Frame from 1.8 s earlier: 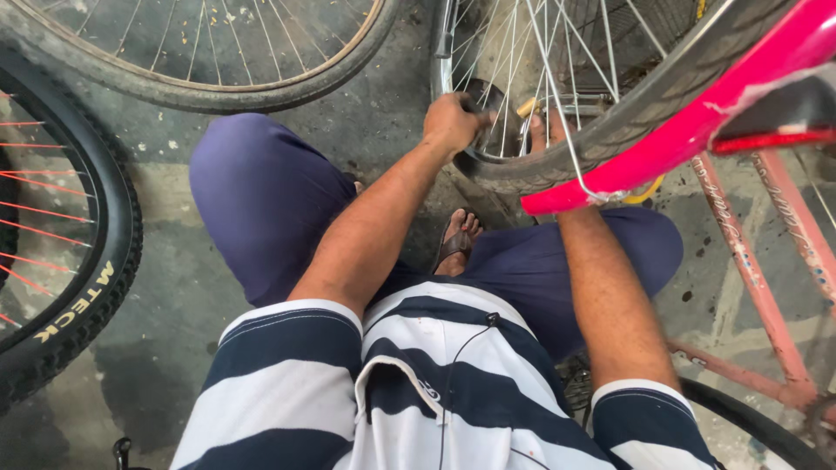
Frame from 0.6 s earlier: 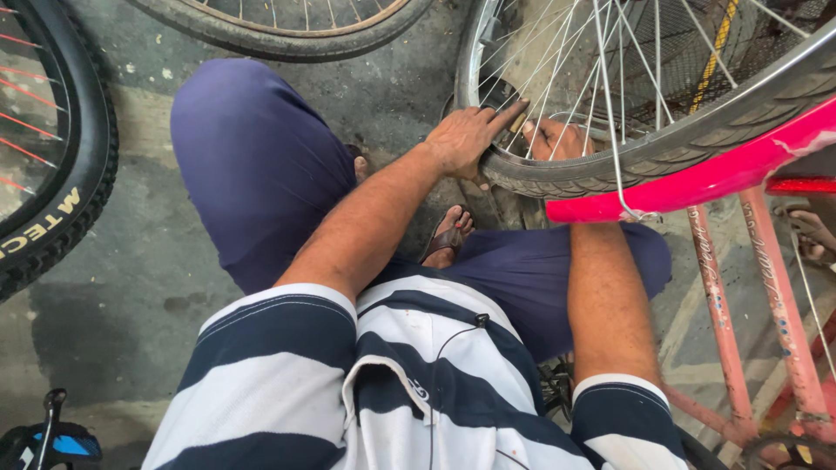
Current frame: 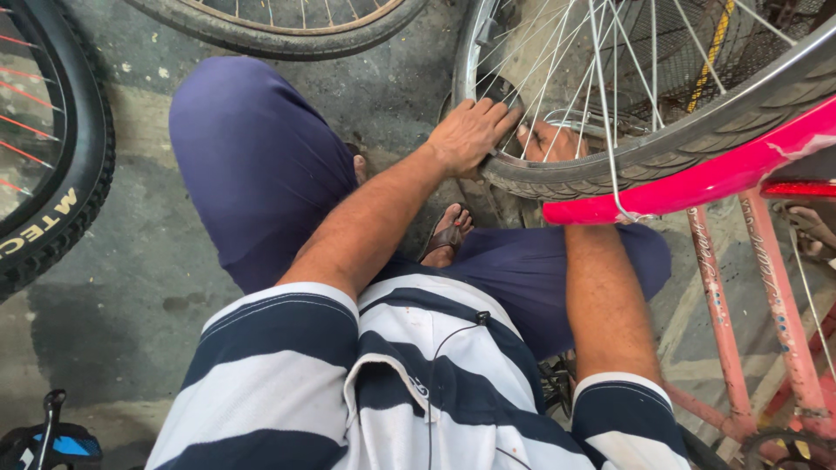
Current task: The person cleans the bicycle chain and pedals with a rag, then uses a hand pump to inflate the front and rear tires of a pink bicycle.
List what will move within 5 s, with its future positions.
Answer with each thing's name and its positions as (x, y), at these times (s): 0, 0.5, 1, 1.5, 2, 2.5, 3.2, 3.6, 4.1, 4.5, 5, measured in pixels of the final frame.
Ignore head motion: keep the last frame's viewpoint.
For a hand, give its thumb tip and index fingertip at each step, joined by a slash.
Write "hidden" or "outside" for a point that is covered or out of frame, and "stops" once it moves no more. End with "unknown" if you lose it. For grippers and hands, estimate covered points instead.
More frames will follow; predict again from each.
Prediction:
yellow air hose with brass nozzle: (708, 63) (654, 217) (672, 215) (671, 221) (677, 227) (677, 228) (670, 223) (670, 222) (668, 232) (667, 243) (666, 238)
left hand: (476, 171)/(523, 103) (483, 171)/(521, 103) (475, 180)/(512, 105) (472, 181)/(510, 98) (476, 184)/(518, 92) (474, 185)/(514, 94) (474, 185)/(513, 90) (469, 179)/(509, 94) (540, 149)/(544, 134) (555, 166)/(552, 140) (541, 102)/(534, 96)
right hand: (510, 116)/(518, 115) (512, 119)/(521, 128) (516, 125)/(522, 128) (504, 119)/(509, 118) (496, 110)/(498, 110) (495, 110)/(499, 109) (497, 113)/(508, 107) (508, 110)/(521, 105) (533, 107)/(547, 105) (544, 112)/(559, 110) (538, 121)/(555, 116)

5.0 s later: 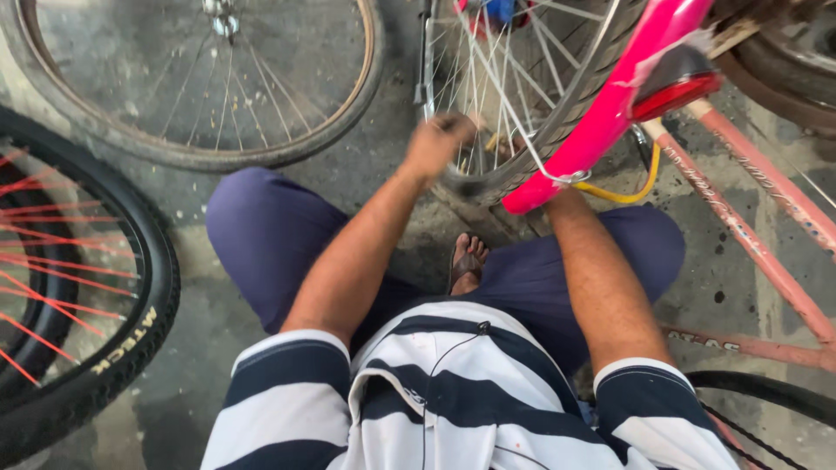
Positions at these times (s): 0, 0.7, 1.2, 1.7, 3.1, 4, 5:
left hand: (482, 122)/(478, 121) (447, 122)/(451, 113) (463, 141)/(461, 132) (473, 155)/(463, 147) (467, 156)/(457, 153) (466, 159)/(457, 151) (462, 152)/(453, 145)
right hand: (493, 138)/(507, 130) (494, 142)/(506, 132) (497, 135)/(511, 124) (496, 140)/(509, 127) (493, 146)/(506, 129) (496, 155)/(508, 137) outside

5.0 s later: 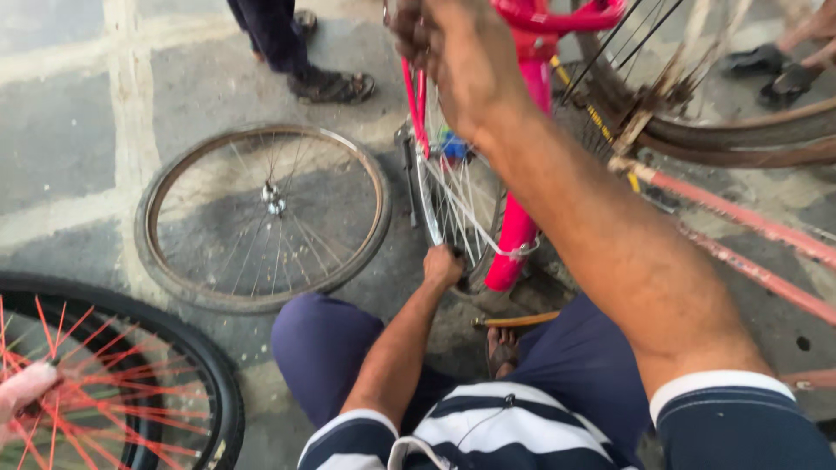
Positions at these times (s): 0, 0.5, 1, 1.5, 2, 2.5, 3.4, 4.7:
left hand: (470, 255)/(462, 251) (466, 254)/(460, 249) (457, 243)/(449, 242) (448, 249)/(437, 240) (410, 221)/(403, 218) (378, 220)/(387, 222) (409, 256)/(429, 250) (729, 399)/(744, 367)

